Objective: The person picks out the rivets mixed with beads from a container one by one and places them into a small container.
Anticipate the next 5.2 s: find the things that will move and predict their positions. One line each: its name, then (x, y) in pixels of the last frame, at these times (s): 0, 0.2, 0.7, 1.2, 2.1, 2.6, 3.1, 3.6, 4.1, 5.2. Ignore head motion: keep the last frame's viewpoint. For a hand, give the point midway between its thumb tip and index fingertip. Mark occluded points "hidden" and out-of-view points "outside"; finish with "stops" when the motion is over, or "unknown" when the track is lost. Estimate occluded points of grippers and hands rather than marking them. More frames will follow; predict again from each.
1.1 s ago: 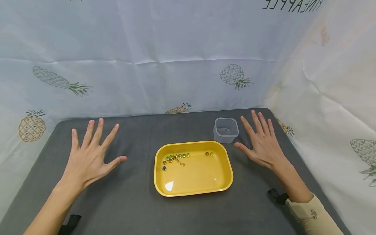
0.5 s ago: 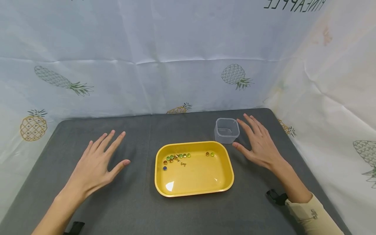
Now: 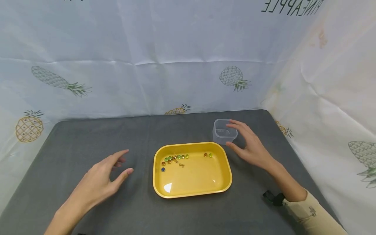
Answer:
left hand: (129, 163) (134, 169) (144, 180) (152, 182) stops
right hand: (228, 136) (222, 137) (205, 144) (194, 152) (187, 157) (185, 162) (184, 168) (185, 169) (183, 169) (181, 170)

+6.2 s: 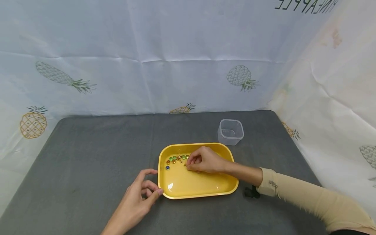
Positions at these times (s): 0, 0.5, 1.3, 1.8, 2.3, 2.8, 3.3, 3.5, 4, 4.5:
small gold rivet: (187, 166) (187, 166) (190, 160) (195, 152) (206, 138) (217, 126) (225, 124) (226, 124) (226, 125) (224, 127)
right hand: (187, 170) (186, 169) (190, 164) (196, 155) (207, 140) (219, 128) (227, 125) (229, 125) (228, 127) (226, 128)

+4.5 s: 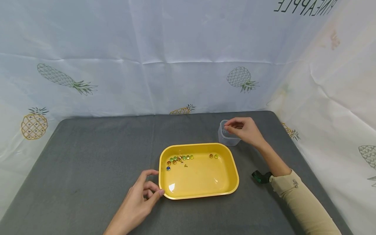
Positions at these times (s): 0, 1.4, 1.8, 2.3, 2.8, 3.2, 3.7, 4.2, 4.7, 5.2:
right hand: (226, 129) (225, 130) (225, 129) (221, 131) (212, 139) (203, 150) (192, 162) (187, 167) stops

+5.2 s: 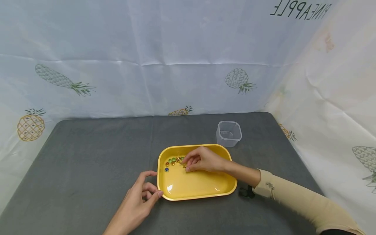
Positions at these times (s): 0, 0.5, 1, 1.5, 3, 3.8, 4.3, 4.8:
small gold rivet: (184, 166) (184, 166) (186, 170) (186, 171) (186, 167) (190, 160) (195, 153) (199, 146)
right hand: (184, 170) (184, 172) (184, 175) (185, 176) (186, 170) (190, 163) (195, 156) (200, 149)

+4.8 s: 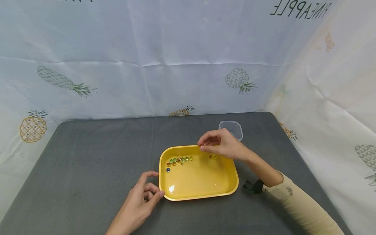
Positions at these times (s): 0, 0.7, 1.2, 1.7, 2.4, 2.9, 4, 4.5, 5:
small gold rivet: (200, 146) (210, 137) (216, 132) (221, 130) (227, 128) (227, 128) (226, 129) (226, 129) hidden
right hand: (201, 149) (211, 139) (218, 134) (223, 132) (229, 130) (228, 130) (227, 131) stops

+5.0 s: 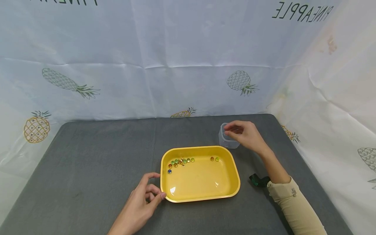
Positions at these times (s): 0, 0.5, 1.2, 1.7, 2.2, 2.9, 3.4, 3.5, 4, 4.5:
right hand: (226, 132) (221, 135) (211, 141) (205, 146) (200, 152) (192, 160) (189, 165) (189, 166) (187, 172) (184, 171)

